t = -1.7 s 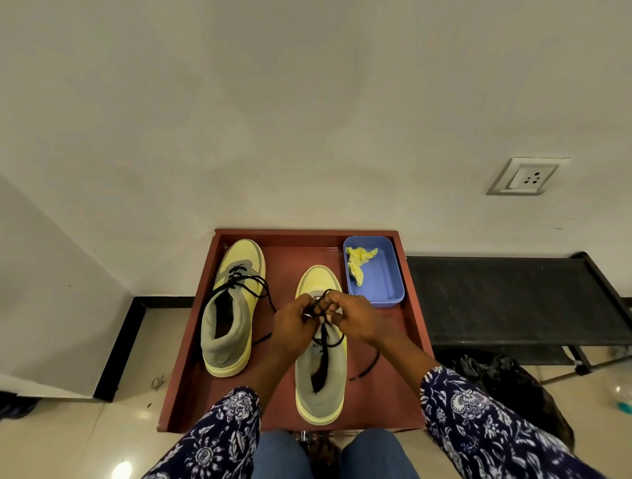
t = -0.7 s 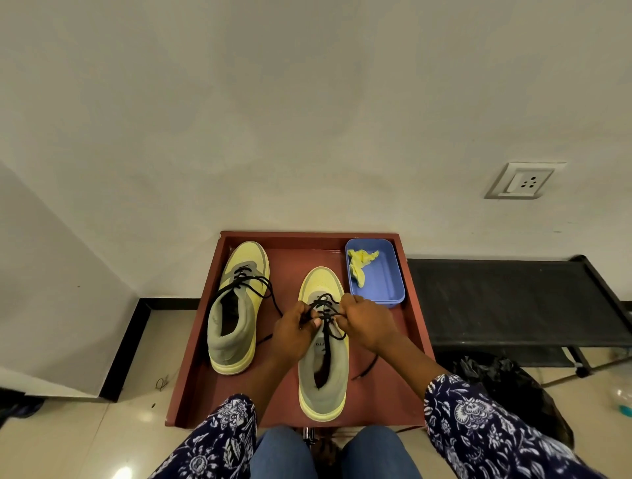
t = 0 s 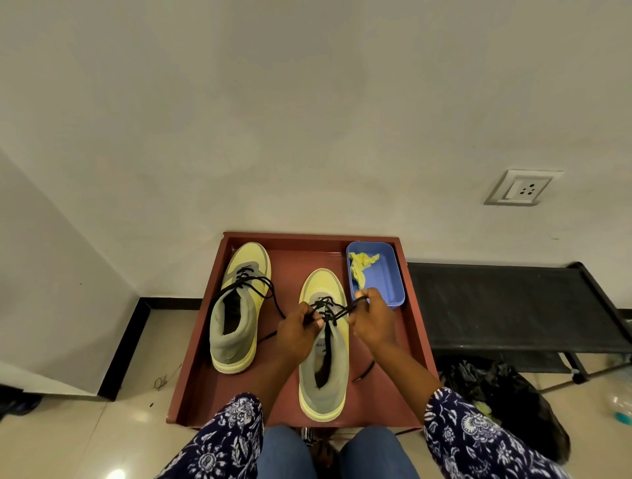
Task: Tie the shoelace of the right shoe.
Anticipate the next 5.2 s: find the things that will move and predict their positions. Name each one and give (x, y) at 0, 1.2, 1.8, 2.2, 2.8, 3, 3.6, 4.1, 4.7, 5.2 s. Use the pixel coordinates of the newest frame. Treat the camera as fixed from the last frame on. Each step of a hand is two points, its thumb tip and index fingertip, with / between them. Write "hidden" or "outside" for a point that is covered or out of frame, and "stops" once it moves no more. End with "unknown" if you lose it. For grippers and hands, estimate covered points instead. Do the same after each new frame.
left hand: (320, 319)/(318, 320) (318, 319)/(313, 325) (317, 320)/(311, 326) (314, 322)/(310, 326) (315, 320)/(315, 322) (315, 321)/(315, 321) (307, 321)/(293, 313) (303, 323)/(290, 315) (297, 319)/(294, 307) (312, 321)/(317, 321)
right hand: (361, 300)/(354, 298) (368, 309)/(351, 272) (356, 291)/(371, 271) (375, 327)/(373, 320) (339, 324)/(328, 314) (345, 321)/(333, 317) (355, 319)/(345, 313) (353, 320)/(349, 318) (343, 328)/(334, 314) (341, 328)/(329, 318)

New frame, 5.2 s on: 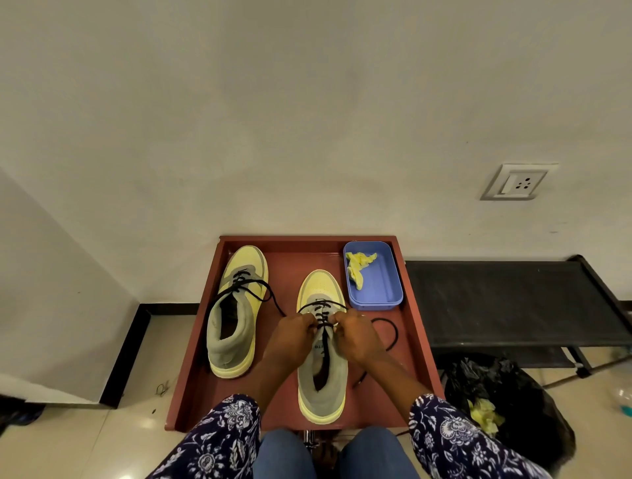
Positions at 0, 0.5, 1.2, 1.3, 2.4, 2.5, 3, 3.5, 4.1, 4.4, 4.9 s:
left hand: (309, 323)/(314, 323) (310, 322)/(310, 326) (307, 326)/(305, 327) (307, 326)/(305, 328) (266, 378)/(267, 383) (270, 369)/(273, 380) (302, 337)/(304, 338) (300, 338)/(301, 338) (297, 310)/(296, 329) (293, 298)/(306, 305) (303, 308)/(312, 296)
right hand: (339, 329)/(327, 319) (340, 330)/(338, 326) (339, 327)/(339, 322) (339, 328)/(339, 323) (345, 338)/(339, 334) (345, 337)/(339, 333) (338, 327)/(338, 335) (340, 329)/(340, 343) (354, 316)/(348, 338) (347, 305)/(342, 320) (335, 306)/(326, 300)

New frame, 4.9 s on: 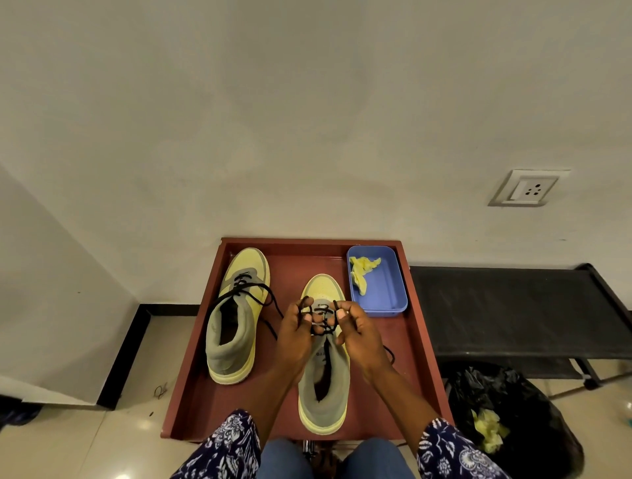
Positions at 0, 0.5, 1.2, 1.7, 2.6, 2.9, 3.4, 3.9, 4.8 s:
left hand: (305, 314)/(314, 302) (307, 319)/(314, 307) (320, 315)/(327, 321) (318, 313)/(311, 316) (322, 323)/(325, 336) (324, 316)/(322, 327) (313, 324)/(312, 319) (292, 328)/(289, 335) (293, 324)/(290, 330)
right hand: (338, 312)/(329, 306) (332, 318)/(323, 306) (324, 317)/(325, 313) (325, 330)/(326, 324) (330, 319)/(330, 318) (331, 319)/(331, 317) (332, 321)/(332, 321) (361, 321)/(358, 311) (358, 318)/(353, 322)

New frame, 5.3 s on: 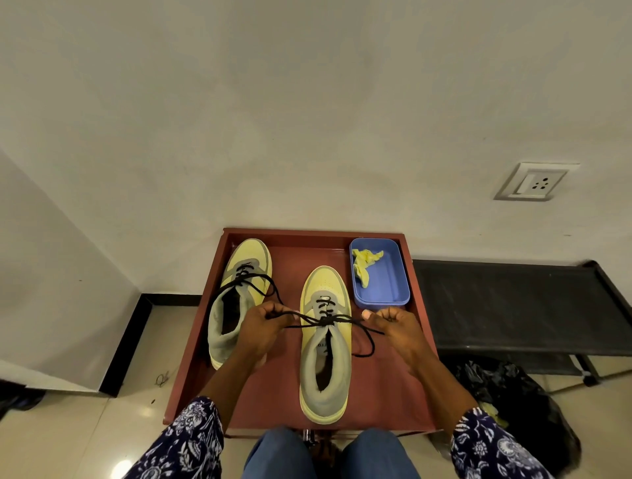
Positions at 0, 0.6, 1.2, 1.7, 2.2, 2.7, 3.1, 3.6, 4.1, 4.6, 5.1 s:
left hand: (294, 318)/(294, 316) (293, 317)/(294, 316) (293, 314)/(294, 311) (293, 314)/(294, 315) (287, 312)/(288, 317) (285, 312)/(285, 319) (288, 317)/(286, 322) (313, 320)/(313, 306) (314, 331)/(312, 333) (322, 336)/(310, 324) (303, 328)/(305, 340)
right hand: (363, 311)/(369, 326) (364, 314)/(381, 332) (396, 290)/(395, 306) (387, 302)/(392, 320) (380, 317)/(388, 328) (381, 322)/(387, 332) (371, 332)/(376, 347) (349, 323)/(343, 315) (331, 331)/(330, 314) (327, 338)/(338, 313) (323, 328)/(332, 303)

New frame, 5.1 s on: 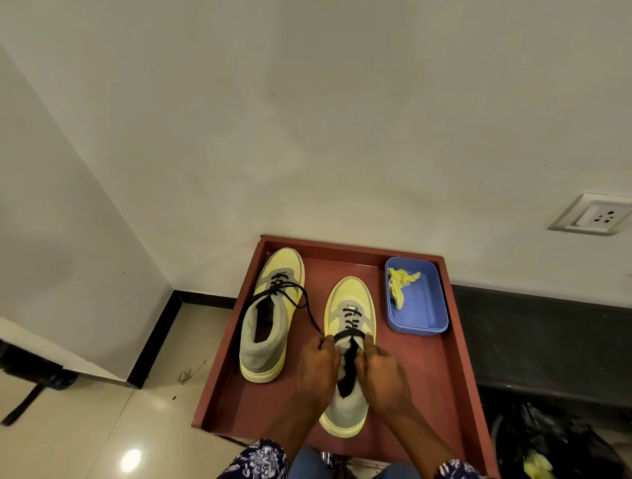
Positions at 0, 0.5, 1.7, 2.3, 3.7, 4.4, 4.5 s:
yellow and grey sneaker: (349, 356) (331, 335) (323, 321) (323, 322) (322, 324) (359, 314) (380, 310)
yellow and grey sneaker: (271, 315) (271, 315) (271, 315) (275, 314) (277, 321) (307, 320) (327, 314)
black shoelace: (351, 333) (332, 313) (325, 299) (326, 299) (324, 299) (359, 289) (381, 283)
left hand: (336, 345)/(337, 358) (316, 326)/(315, 322) (311, 338)/(304, 326) (261, 314)/(252, 298) (261, 329)/(266, 330) (292, 325)/(295, 318) (309, 319)/(314, 313)
right hand: (356, 348)/(366, 322) (338, 329)/(348, 307) (332, 320)/(339, 298) (328, 325)/(340, 327) (325, 339)/(335, 337) (379, 324)/(382, 324) (397, 321)/(398, 321)

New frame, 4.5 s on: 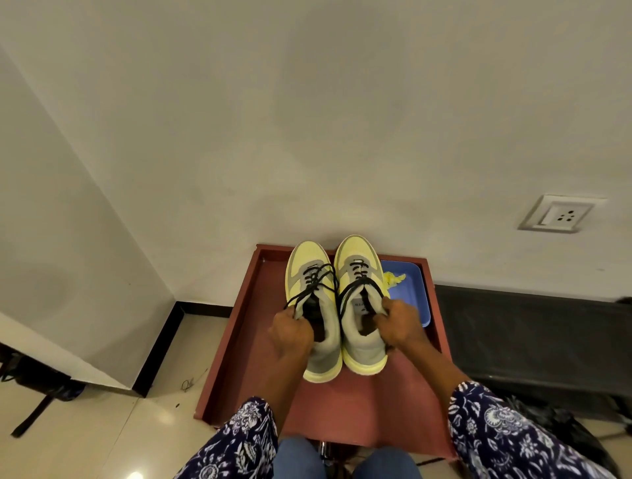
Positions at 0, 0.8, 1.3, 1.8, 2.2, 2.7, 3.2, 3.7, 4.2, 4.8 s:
yellow and grey sneaker: (361, 306) (510, 309) (537, 330) (533, 337) (524, 340) (522, 340) (526, 329) (526, 335) stops
yellow and grey sneaker: (314, 311) (456, 308) (486, 326) (486, 333) (481, 335) stops
black shoelace: (361, 281) (513, 282) (543, 308) (538, 319) (528, 322) stops
left hand: (297, 316)/(303, 310) (444, 313)/(447, 308) (480, 332)/(476, 324) (481, 341)/(474, 331) (478, 342)/(468, 332) (484, 341)/(466, 327) (484, 348)/(478, 347) (381, 313)/(368, 311) (381, 311)/(370, 303) (381, 312)/(370, 304)
right hand: (378, 315)/(380, 316) (541, 322)/(531, 311) (569, 345)/(563, 330) (566, 355)/(560, 339) (557, 355)/(550, 340) (545, 354)/(549, 338) (522, 343)/(545, 337) (423, 328)/(428, 316) (418, 339)/(416, 338) (419, 324)/(417, 324)

